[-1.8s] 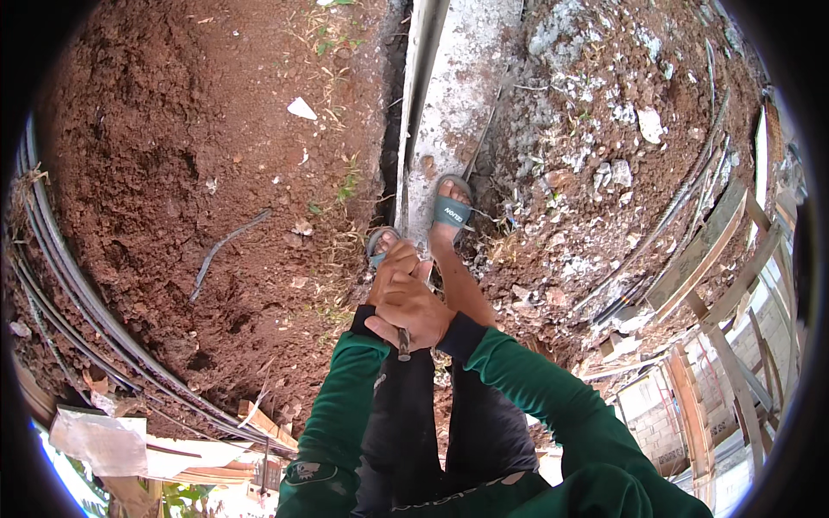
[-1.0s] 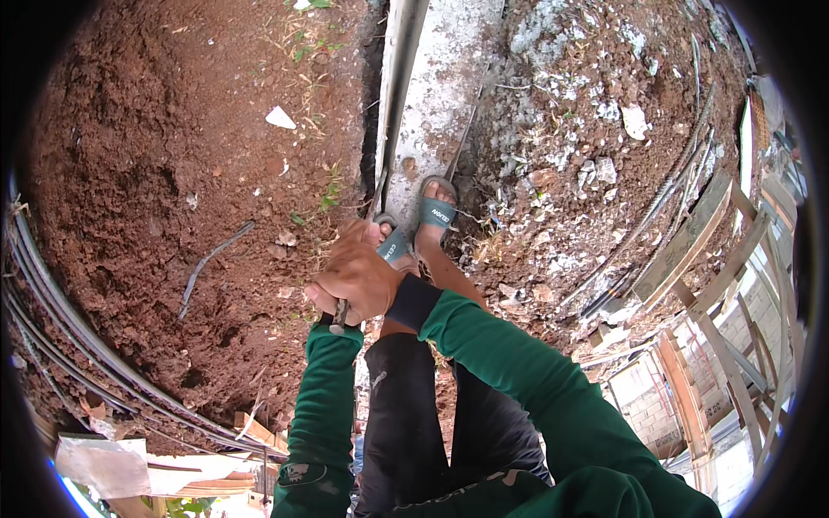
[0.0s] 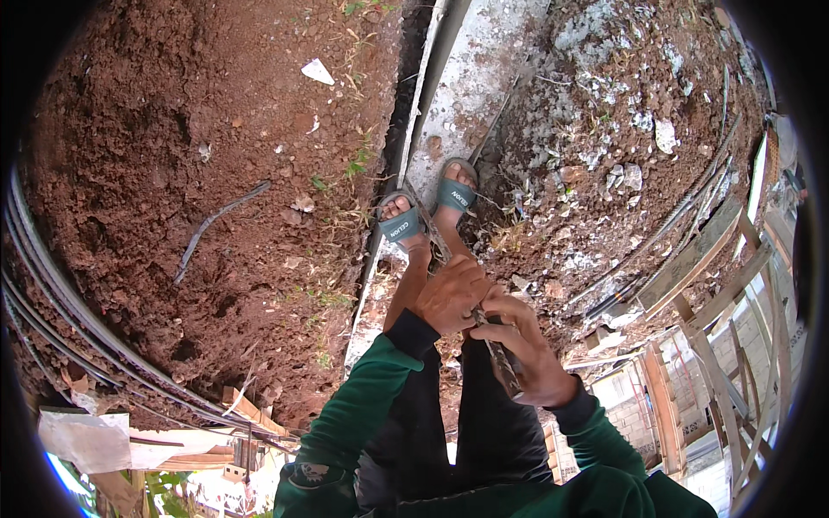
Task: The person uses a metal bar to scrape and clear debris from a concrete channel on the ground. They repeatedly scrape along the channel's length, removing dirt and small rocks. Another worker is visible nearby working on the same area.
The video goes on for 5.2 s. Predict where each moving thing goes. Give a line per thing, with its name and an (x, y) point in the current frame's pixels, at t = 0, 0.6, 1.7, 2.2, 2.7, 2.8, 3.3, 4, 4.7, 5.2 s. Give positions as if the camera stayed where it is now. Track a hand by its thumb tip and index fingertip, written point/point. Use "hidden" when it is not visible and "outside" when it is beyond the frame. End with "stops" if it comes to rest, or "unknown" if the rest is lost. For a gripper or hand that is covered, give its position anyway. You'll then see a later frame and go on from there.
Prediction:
metal bar: (471, 308) (477, 269) (453, 215) (446, 188) (431, 188) (442, 181) (460, 179) (465, 176) (472, 163) (467, 171)
left hand: (493, 298)/(478, 297) (457, 241)/(475, 241) (428, 189)/(432, 190) (457, 177)/(480, 184) (454, 173)/(457, 173) (466, 164)/(480, 168) (477, 174)/(501, 178) (479, 163)/(504, 165) (490, 156)/(511, 157) (484, 165)/(505, 170)
right hand: (503, 350)/(500, 336) (512, 345)/(505, 345) (439, 248)/(449, 264) (504, 214)/(522, 237) (498, 211)/(519, 232) (504, 209)/(523, 227) (526, 199)/(551, 215) (532, 189)/(553, 198) (557, 197)/(563, 185) (559, 210)/(553, 192)

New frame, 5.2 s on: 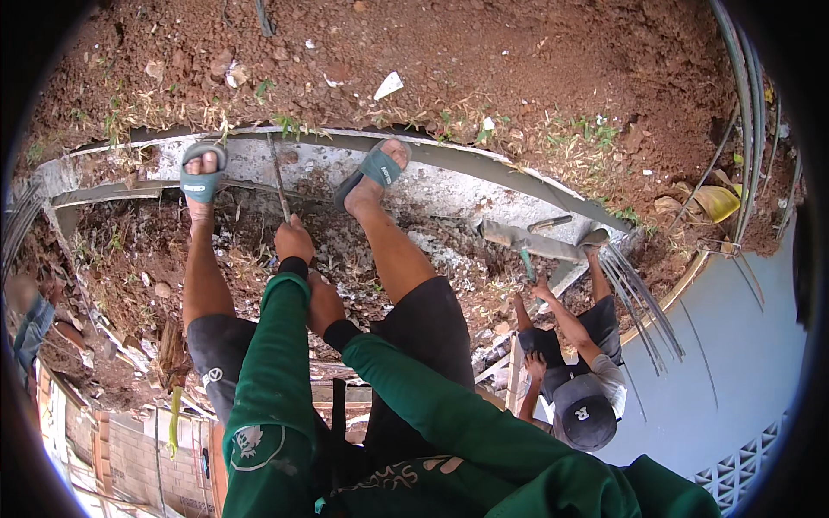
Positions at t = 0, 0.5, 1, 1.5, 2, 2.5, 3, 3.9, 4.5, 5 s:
metal bar: (284, 205) (287, 202) (296, 210) (295, 198) (278, 203) (247, 181) (268, 185) (259, 183) (263, 190) (268, 190)
left hand: (293, 215)/(294, 232) (300, 213)/(300, 227) (312, 220)/(315, 232) (314, 199)/(326, 213) (299, 197)/(317, 209) (267, 175)/(281, 187) (287, 194)/(297, 206) (278, 185)/(290, 201) (282, 197)/(291, 210) (286, 192)/(297, 207)
right hand: (302, 297)/(311, 285) (306, 294)/(316, 283) (314, 292)/(328, 277) (333, 259)/(342, 269) (318, 266)/(332, 291) (262, 224)/(274, 240) (291, 247)/(305, 260) (289, 237)/(302, 254) (280, 247)/(295, 261) (286, 240)/(300, 254)

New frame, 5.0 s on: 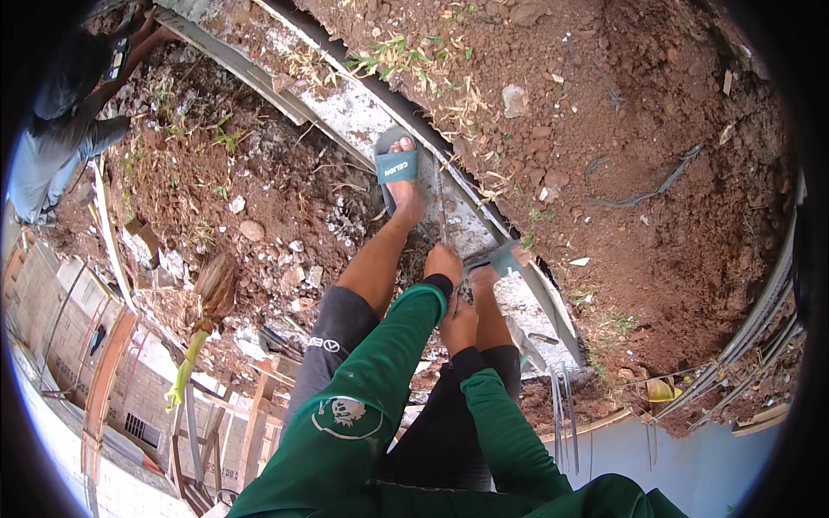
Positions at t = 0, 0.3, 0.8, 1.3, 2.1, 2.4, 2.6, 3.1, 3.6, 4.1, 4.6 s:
metal bar: (444, 233) (443, 230) (457, 271) (454, 263) (477, 218) (505, 184) (498, 198) (503, 204) (438, 254) (474, 240) (519, 212)
left hand: (452, 243)/(447, 256) (450, 240)/(444, 254) (458, 222)/(453, 233) (455, 215)/(459, 219) (446, 181)/(472, 190) (440, 147)/(460, 162) (436, 155)/(454, 172) (451, 165)/(468, 183) (442, 199)/(454, 210) (465, 193)/(474, 200) (492, 160)/(502, 172)
right hand: (454, 295)/(448, 306) (445, 291)/(441, 304) (462, 263)/(451, 286) (462, 265)/(455, 252) (498, 239)/(497, 223) (587, 170)/(557, 168) (562, 177)/(533, 185) (553, 191)/(523, 192) (409, 290)/(408, 283) (492, 230)/(461, 249) (517, 198)/(521, 209)

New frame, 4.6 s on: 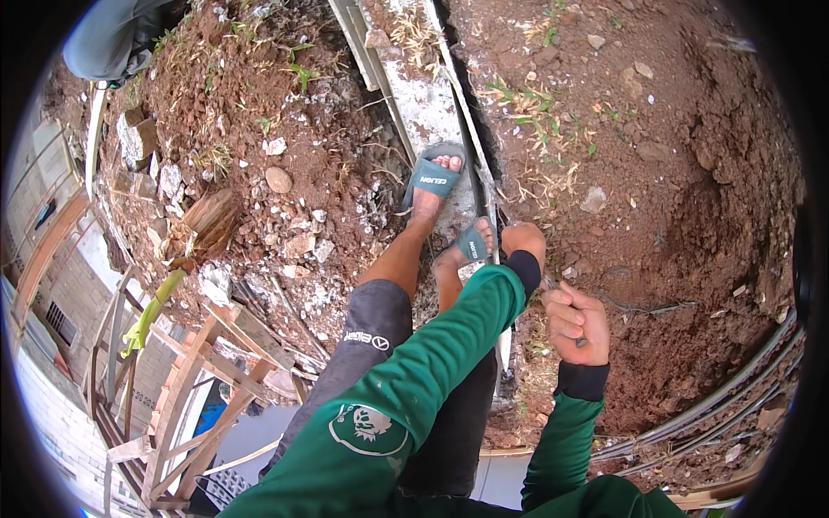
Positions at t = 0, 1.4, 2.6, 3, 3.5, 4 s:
metal bar: (544, 277) (475, 269) (483, 272) (464, 254) (449, 243) (445, 240)
left hand: (530, 215)/(531, 226) (476, 259)/(477, 274) (477, 263)/(482, 279) (460, 251)/(463, 273) (442, 250)/(433, 267) (442, 251)/(433, 266)
right hand: (565, 281)/(568, 294) (467, 344)/(457, 355) (487, 337)/(478, 351) (447, 326)/(435, 335) (413, 324)/(408, 319) (401, 320)/(405, 313)

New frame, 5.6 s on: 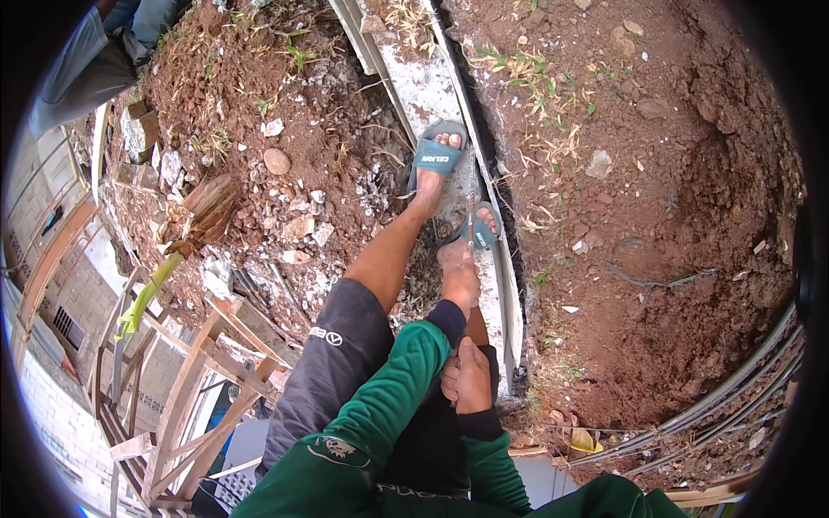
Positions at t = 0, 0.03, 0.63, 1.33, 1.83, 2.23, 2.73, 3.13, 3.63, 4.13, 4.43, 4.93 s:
metal bar: (470, 246) (472, 245) (471, 242) (455, 215) (455, 218) (444, 218) (441, 214) (438, 206) (442, 208) (440, 211) (440, 210) (433, 207)
left hand: (468, 251)/(475, 274) (469, 246)/(476, 269) (474, 206)/(481, 226) (464, 232)/(452, 247) (460, 231)/(447, 244) (445, 235)/(432, 248) (439, 231)/(423, 244) (431, 212)/(417, 232) (432, 215)/(424, 234) (436, 219)/(425, 237) (433, 225)/(418, 242) (426, 222)/(408, 233)
right hand: (469, 339)/(457, 354) (472, 335)/(460, 351) (477, 281)/(467, 300) (436, 280)/(422, 283) (444, 281)/(431, 284) (417, 277)/(408, 282) (395, 275)/(398, 276) (411, 264)/(402, 269) (405, 265)/(404, 265) (407, 281)/(394, 287) (403, 278)/(392, 283) (381, 273)/(380, 272)

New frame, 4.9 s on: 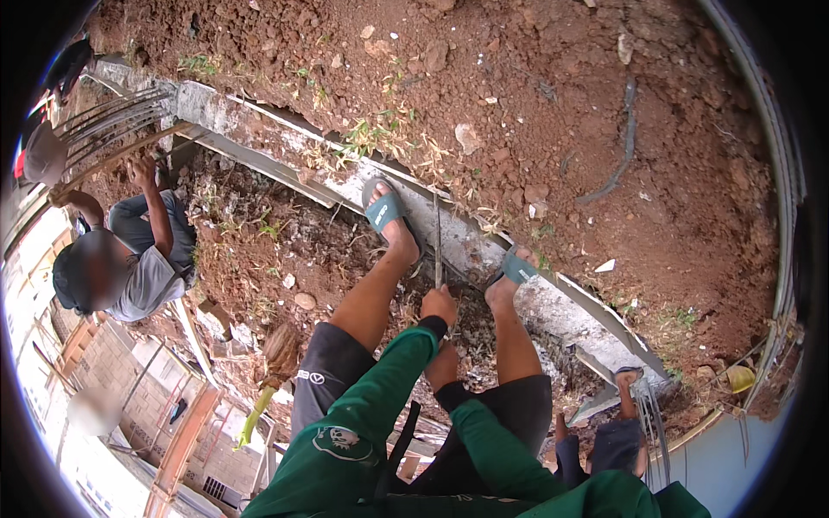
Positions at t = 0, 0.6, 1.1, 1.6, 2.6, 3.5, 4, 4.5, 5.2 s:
metal bar: (438, 269) (450, 266) (451, 287) (432, 294) (431, 264) (432, 265) (463, 253) (442, 259) (426, 255)
left hand: (438, 285)/(435, 301) (453, 276)/(455, 297) (462, 294)/(470, 314) (445, 302)/(458, 318) (445, 261)/(461, 274) (455, 274)/(465, 294) (475, 242)/(482, 252) (446, 266)/(458, 285) (458, 251)/(466, 255)
right hand: (424, 343)/(428, 343) (444, 333)/(445, 341) (463, 346)/(455, 373) (451, 363)/(448, 388) (446, 319)/(449, 344) (450, 326)/(454, 355) (490, 325)/(484, 315) (456, 319)/(455, 348) (421, 309)/(424, 312)

